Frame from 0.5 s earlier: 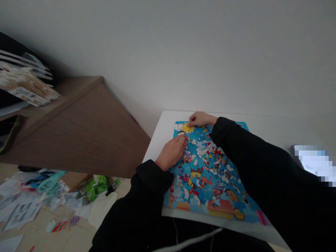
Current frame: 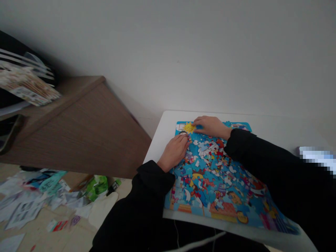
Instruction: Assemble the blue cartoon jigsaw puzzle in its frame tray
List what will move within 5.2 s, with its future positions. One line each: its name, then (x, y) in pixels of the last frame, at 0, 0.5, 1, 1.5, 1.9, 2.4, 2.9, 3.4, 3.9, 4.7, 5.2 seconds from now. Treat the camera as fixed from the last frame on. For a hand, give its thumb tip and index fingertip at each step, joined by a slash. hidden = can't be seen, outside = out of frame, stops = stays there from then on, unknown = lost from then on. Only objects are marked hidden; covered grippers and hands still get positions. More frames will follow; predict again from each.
blue and yellow puzzle piece: (193, 128) (192, 127) (191, 127) (191, 126) (191, 127) (191, 127) (190, 128) (184, 129) (187, 127) (200, 122) hidden
left hand: (190, 143)/(190, 142) (191, 144)/(190, 143) (191, 139)/(190, 140) (191, 141)/(190, 141) (190, 140)/(190, 140) (190, 138)/(191, 134) (179, 127)/(181, 130) (182, 128)/(185, 127) (186, 133)/(186, 125) (192, 142)/(194, 137) (192, 142)/(193, 138)
right hand: (194, 130)/(192, 126) (196, 130)/(193, 128) (192, 129)/(192, 128) (194, 129)/(193, 129) (193, 128)/(192, 129) (192, 127)/(191, 127) (188, 123)/(187, 125) (185, 130)/(182, 128) (187, 130)/(185, 125) (200, 122)/(197, 119) (194, 125)/(187, 128)

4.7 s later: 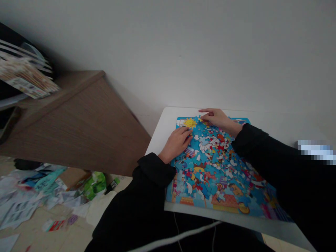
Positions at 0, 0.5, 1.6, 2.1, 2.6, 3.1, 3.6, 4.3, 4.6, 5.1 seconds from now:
blue and yellow puzzle piece: (200, 118) hidden (206, 124) stops
left hand: (193, 137)/(194, 133) (192, 137)/(194, 133) (192, 137)/(193, 131) (195, 138)/(194, 129) (196, 138)/(194, 128) (198, 139)/(195, 128) (200, 140)/(196, 128) (197, 138)/(196, 128) stops
right hand: (200, 118)/(198, 114) (194, 121)/(188, 123) (197, 129)/(195, 127) (197, 129)/(194, 127) (197, 128)/(196, 125) (198, 129)/(197, 128) (212, 127)/(212, 126) (255, 133)/(245, 128) (258, 136)/(249, 133) (249, 131)/(245, 129)

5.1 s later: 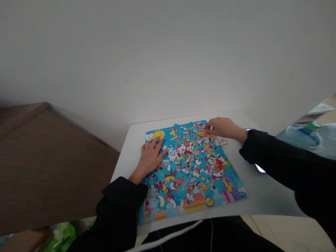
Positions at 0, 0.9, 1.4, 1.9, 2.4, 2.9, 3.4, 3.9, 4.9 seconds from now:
left hand: (165, 149)/(163, 139) (163, 148)/(163, 139) (163, 148)/(163, 139) (163, 148)/(162, 139) (164, 149)/(163, 139) (165, 150)/(167, 143) (166, 152)/(168, 148) (170, 156)/(171, 149) (170, 157)/(165, 157)
right hand: (205, 131)/(204, 130) (214, 139)/(208, 135) (214, 139)/(209, 134) (218, 139)/(213, 136) (214, 137)/(212, 132) (195, 136)/(190, 132) (196, 137)/(194, 132) (193, 135)/(187, 128) (198, 132)/(196, 131)

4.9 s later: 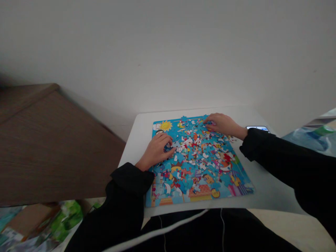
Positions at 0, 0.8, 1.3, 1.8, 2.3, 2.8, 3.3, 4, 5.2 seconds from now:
left hand: (176, 148)/(171, 147) (175, 146)/(173, 144) (175, 145)/(176, 141) (185, 164)/(190, 147) (186, 169)/(189, 146) (184, 161)/(187, 147) (181, 156)/(184, 149) (178, 154)/(181, 142) (179, 191)/(174, 159)
right hand: (205, 126)/(203, 124) (203, 125)/(203, 125) (217, 128)/(216, 128) (213, 169)/(200, 152) (220, 148)/(213, 139) (222, 140)/(217, 137) (214, 148)/(208, 143) (211, 160)/(199, 154) (228, 170)/(216, 161)

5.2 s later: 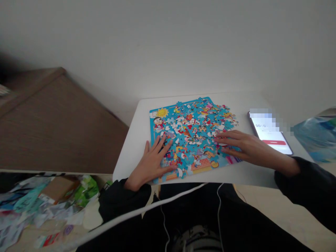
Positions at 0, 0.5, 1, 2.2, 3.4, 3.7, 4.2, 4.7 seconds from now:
left hand: (176, 168)/(172, 141) (178, 184)/(180, 164) (199, 186)/(194, 162) (179, 181)/(176, 159) (173, 170)/(173, 158) (176, 164)/(173, 151) (177, 168)/(174, 151) (171, 155)/(170, 149)
right hand: (223, 151)/(212, 143) (201, 164)/(188, 153) (203, 163)/(190, 150) (222, 158)/(212, 146) (226, 155)/(216, 148) stops

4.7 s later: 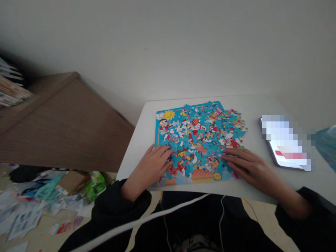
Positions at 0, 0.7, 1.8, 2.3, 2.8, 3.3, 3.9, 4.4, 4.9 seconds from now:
left hand: (174, 160)/(174, 154) (180, 149)/(179, 146) (184, 133)/(182, 133) (203, 133)/(203, 122) (203, 132)/(206, 125) (204, 133)/(202, 131) (216, 140)/(219, 131) (209, 139)/(212, 132) (217, 146)/(220, 134)
right hand: (232, 165)/(221, 158) (232, 165)/(221, 159) (232, 166)/(221, 160) (232, 165)/(221, 159) (232, 166)/(220, 160) (231, 166)/(219, 160) (231, 167)/(220, 161) (232, 167)/(221, 160) (233, 140)/(226, 132)

